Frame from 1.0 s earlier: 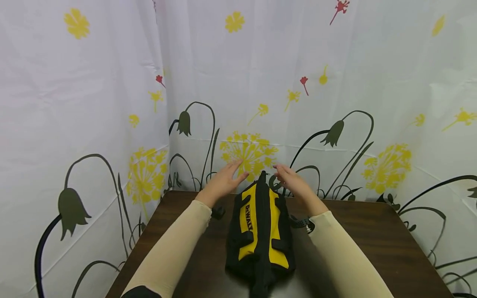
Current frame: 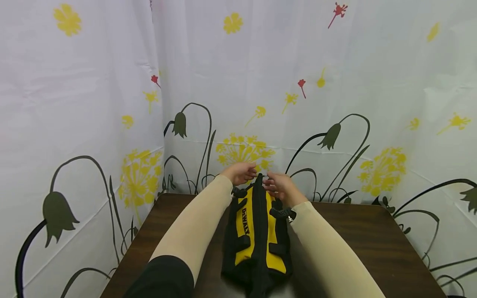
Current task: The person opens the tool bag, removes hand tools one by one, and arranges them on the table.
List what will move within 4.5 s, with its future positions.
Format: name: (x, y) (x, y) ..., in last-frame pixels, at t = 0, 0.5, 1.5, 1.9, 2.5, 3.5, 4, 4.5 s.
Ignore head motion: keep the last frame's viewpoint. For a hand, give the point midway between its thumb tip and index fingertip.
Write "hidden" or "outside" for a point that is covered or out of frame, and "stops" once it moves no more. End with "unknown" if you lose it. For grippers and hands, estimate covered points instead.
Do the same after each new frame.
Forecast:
left hand: (248, 169) (251, 176) stops
right hand: (259, 173) (255, 175) (252, 175) (252, 178) (251, 189) (254, 227) (257, 256) (255, 279)

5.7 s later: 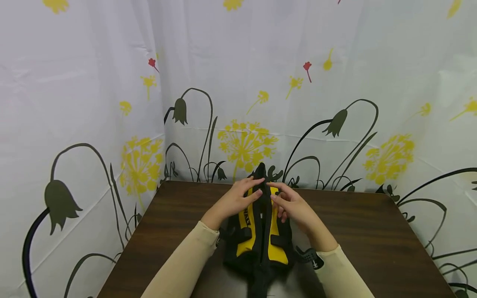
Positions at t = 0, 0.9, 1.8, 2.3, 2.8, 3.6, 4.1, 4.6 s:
left hand: (254, 185) (238, 190) (221, 189) (231, 190) (236, 190) (239, 192) (234, 194) (231, 196)
right hand: (259, 190) (272, 199) (290, 197) (280, 196) (281, 193) (260, 180) (247, 178) (251, 189)

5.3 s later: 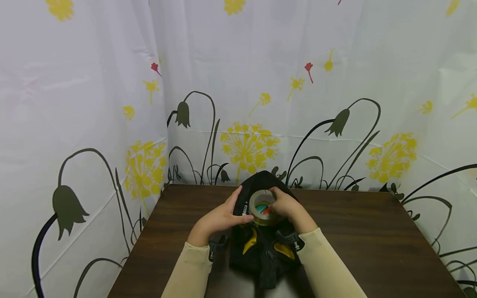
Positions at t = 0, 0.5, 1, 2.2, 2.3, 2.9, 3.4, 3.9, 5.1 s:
wide clear packing tape roll: (264, 207) (260, 206) (257, 208) (302, 177) (309, 175) (336, 182) (330, 199) stops
right hand: (259, 198) (255, 198) (252, 198) (305, 169) (313, 170) (339, 183) (331, 198) stops

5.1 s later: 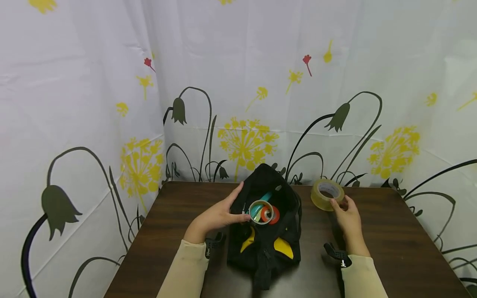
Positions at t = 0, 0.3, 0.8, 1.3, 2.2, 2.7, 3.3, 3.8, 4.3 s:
right hand: (328, 196) (335, 194) (326, 184) (281, 191) (244, 168) (241, 176) (243, 191) (247, 203) (248, 207)

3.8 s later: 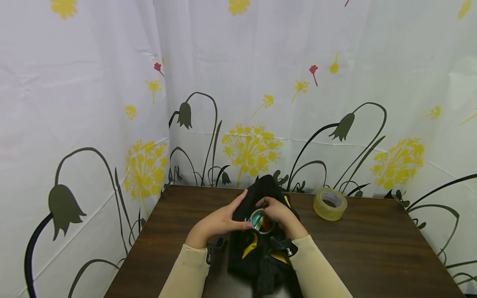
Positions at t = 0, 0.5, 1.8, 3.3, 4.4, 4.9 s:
thin white tape roll with yellow core: (262, 221) (261, 224) (262, 215) (331, 195) (368, 208) (364, 213)
right hand: (249, 209) (251, 212) (257, 203) (332, 188) (367, 207) (357, 213)

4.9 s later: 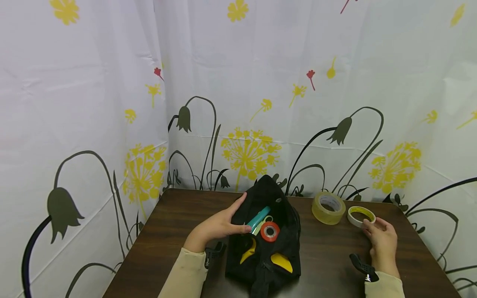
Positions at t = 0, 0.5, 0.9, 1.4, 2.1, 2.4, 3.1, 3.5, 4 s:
right hand: (356, 217) (355, 218) (354, 219) (357, 214) (350, 198) (338, 194) (281, 201) (256, 196) (243, 202)

